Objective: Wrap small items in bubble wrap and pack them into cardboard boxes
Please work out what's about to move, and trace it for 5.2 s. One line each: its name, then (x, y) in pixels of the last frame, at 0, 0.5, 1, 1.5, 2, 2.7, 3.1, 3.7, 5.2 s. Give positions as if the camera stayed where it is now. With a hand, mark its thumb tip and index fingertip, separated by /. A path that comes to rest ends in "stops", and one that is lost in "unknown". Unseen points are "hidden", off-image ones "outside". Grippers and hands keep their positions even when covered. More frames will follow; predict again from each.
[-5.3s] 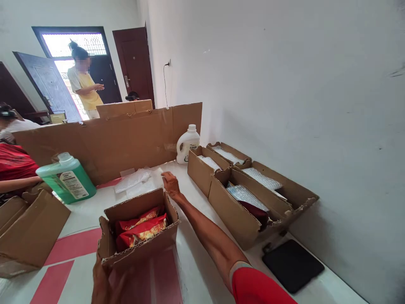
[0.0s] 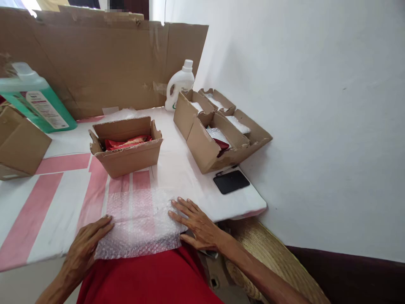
bubble wrap sheet: (140, 223) (139, 210) (140, 206) (138, 208) (138, 207) (140, 204) (154, 198) (157, 200) (163, 194)
left hand: (98, 242)/(112, 226) (107, 227)/(106, 228) (111, 221)/(108, 225) (110, 219)/(103, 215) (134, 234)/(140, 218) (135, 228)/(141, 215) (156, 229)/(161, 212) (135, 205)/(139, 198) (156, 217)/(158, 206)
right hand: (183, 234)/(169, 214) (176, 211)/(174, 213) (173, 203)/(175, 205) (173, 199)/(176, 204) (140, 221)/(143, 203) (166, 214)/(162, 213) (173, 183)/(172, 189) (161, 224)/(156, 221) (175, 207)/(172, 210)

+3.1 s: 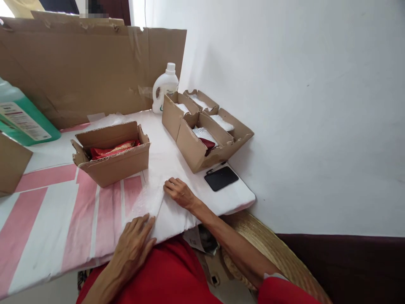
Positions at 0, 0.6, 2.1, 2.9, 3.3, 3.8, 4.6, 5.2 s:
bubble wrap sheet: (147, 204) (150, 207) (156, 200) (158, 208) (155, 208) (154, 212) (134, 180) (103, 140)
left hand: (151, 236)/(155, 218) (126, 214)/(130, 206) (149, 224)/(151, 212) (147, 220)/(150, 220) (142, 203)/(138, 194) (156, 224)/(157, 204) (129, 185)/(138, 182) (105, 151)/(107, 155)
right hand: (165, 186)/(164, 193) (155, 231)/(150, 228) (169, 211)/(166, 214) (167, 215)/(165, 220) (167, 207)/(166, 200) (147, 227)/(152, 199) (150, 180)/(146, 185) (123, 148)/(121, 150)

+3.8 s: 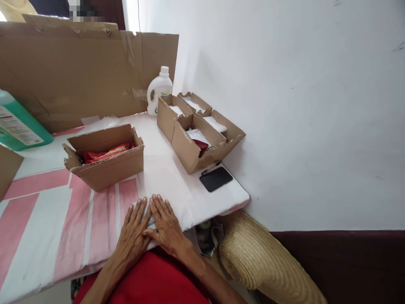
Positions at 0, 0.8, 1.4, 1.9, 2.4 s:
bubble wrap sheet: (148, 215) (126, 182) (96, 143) (93, 138) (92, 134)
left hand: (151, 227)/(152, 206) (122, 188)/(132, 184) (99, 154)/(101, 158) (83, 144)/(87, 145) (73, 179)/(70, 170)
right hand: (142, 230)/(147, 201) (144, 182)/(140, 188) (117, 151)/(115, 153) unknown

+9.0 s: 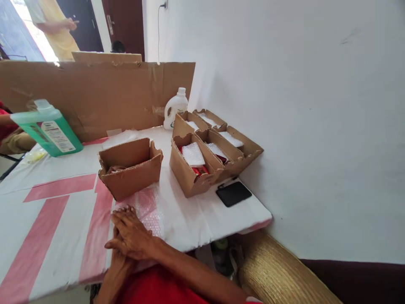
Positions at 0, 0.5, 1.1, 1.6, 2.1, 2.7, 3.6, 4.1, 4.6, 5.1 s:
bubble wrap sheet: (139, 218) (150, 220) (148, 228) (143, 231) (146, 239) (142, 221) (143, 218) (142, 219) (144, 215) (152, 223)
right hand: (100, 248)/(106, 218) (154, 211)/(155, 191) (126, 234)/(132, 204) (168, 241)/(166, 206) (178, 250)/(169, 232) (173, 221)/(172, 226) (172, 217)/(172, 220) (159, 235)/(164, 209) (145, 234)/(147, 237) (165, 225)/(164, 227)

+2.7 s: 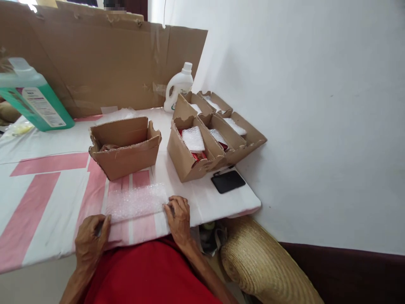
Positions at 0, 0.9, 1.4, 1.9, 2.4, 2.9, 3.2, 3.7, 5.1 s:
bubble wrap sheet: (136, 203) (137, 200) (136, 201) (139, 197) (146, 205) (145, 204) (147, 208) (148, 203) (149, 201)
left hand: (109, 220)/(107, 222) (134, 225)/(139, 212) (134, 223)/(138, 210) (133, 218)/(138, 210) (145, 238)/(149, 215) (138, 233)/(146, 228) (146, 243)/(147, 228) (140, 218)/(137, 210) (139, 203)/(140, 189)
right hand: (167, 204)/(166, 208) (166, 200)/(166, 203) (153, 216)/(159, 192) (139, 215)/(140, 217) (159, 207)/(158, 208) (155, 225)/(149, 216) (160, 227)/(154, 225) (162, 212)/(161, 218) (159, 197)/(158, 198)

